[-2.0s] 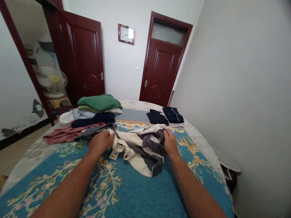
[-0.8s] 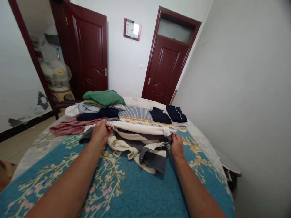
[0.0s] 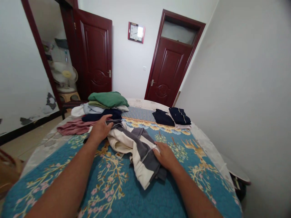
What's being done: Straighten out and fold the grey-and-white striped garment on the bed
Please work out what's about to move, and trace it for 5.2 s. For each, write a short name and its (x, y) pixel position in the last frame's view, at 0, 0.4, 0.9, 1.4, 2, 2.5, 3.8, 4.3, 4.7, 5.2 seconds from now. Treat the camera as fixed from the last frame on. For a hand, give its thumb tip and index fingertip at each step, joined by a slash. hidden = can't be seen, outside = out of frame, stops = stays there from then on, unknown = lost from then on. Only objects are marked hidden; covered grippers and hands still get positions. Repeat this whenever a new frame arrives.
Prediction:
grey-and-white striped garment: (135, 148) (135, 148) (136, 146) (137, 146) (136, 146) (134, 144) (135, 141) (128, 138) (136, 143) (130, 138)
left hand: (113, 123)/(113, 117) (118, 127)/(117, 129) (107, 124)/(108, 128) (118, 123)/(118, 124) (126, 129)/(117, 120) (116, 123)/(111, 116) (140, 150)/(140, 148) (143, 139)/(137, 146) (141, 140)/(138, 144) (144, 146)/(138, 149)
right hand: (154, 148)/(153, 142) (156, 147)/(155, 148) (180, 137)/(178, 142) (173, 138)/(170, 144) (160, 148)/(157, 146) (159, 147)/(156, 145) (160, 148)/(159, 145) (144, 160)/(138, 164) (153, 148)/(150, 146) (148, 148)/(149, 152)

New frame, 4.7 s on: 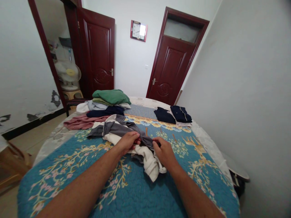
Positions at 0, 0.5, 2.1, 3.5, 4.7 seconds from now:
grey-and-white striped garment: (138, 138) (132, 133) (147, 142) (142, 138) (144, 141)
left hand: (143, 135)/(140, 139) (146, 141)/(140, 143) (144, 138)/(145, 137) (116, 117)/(117, 119) (130, 132)/(129, 120)
right hand: (154, 143)/(151, 141) (149, 143)/(150, 147) (190, 135)/(192, 135) (173, 131)/(172, 134) (150, 139)/(146, 128)

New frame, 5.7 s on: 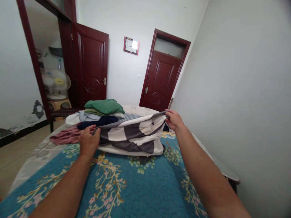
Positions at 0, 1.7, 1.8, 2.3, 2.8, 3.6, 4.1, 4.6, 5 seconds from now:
grey-and-white striped garment: (132, 136) (130, 144) (130, 144) (140, 141) (144, 146) (146, 144) (135, 145) (133, 146) (132, 146)
left hand: (99, 128)/(96, 125) (122, 129)/(122, 130) (119, 129)/(120, 130) (113, 125)/(114, 127) (142, 136)/(139, 137) (136, 135)/(136, 132) unknown
right hand: (165, 113)/(166, 110) (144, 144)/(147, 137) (148, 143)/(146, 140) (167, 120)/(168, 118) (156, 118)/(157, 119) (159, 115)/(159, 117) (146, 139)/(143, 135) (154, 136)/(154, 133) (142, 133)/(140, 135)

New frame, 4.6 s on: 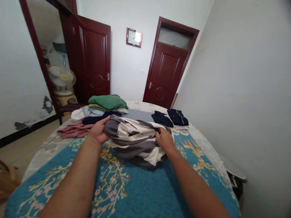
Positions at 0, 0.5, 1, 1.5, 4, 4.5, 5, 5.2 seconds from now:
grey-and-white striped garment: (136, 141) (134, 141) (135, 139) (133, 140) (134, 136) (137, 139) stops
right hand: (157, 132)/(157, 129) (145, 129)/(143, 131) (153, 124)/(153, 124) (142, 131)/(140, 131) (165, 122)/(166, 119) (164, 135)/(163, 137) (177, 136)/(175, 137) (177, 136)/(177, 135)

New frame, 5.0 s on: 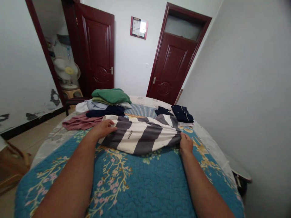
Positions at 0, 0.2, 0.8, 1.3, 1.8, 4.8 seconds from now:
grey-and-white striped garment: (141, 135) (141, 135) (143, 130) (148, 129) (146, 128) (150, 134)
left hand: (117, 128)/(114, 126) (112, 130)/(108, 128) (112, 112)/(108, 110) (119, 112)/(118, 104) (118, 109)/(115, 113) (130, 125)/(128, 124)
right hand: (181, 133)/(178, 134) (181, 133)/(180, 132) (151, 141)/(149, 139) (148, 144)/(148, 137) (171, 128)/(167, 129) (187, 127)/(184, 129)

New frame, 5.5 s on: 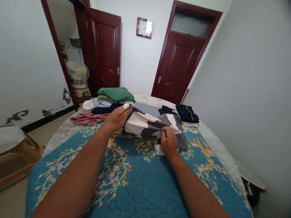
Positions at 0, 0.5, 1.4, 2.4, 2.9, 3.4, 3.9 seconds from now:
left hand: (135, 109)/(136, 112) (140, 122)/(144, 119) (142, 120)/(143, 123) unknown

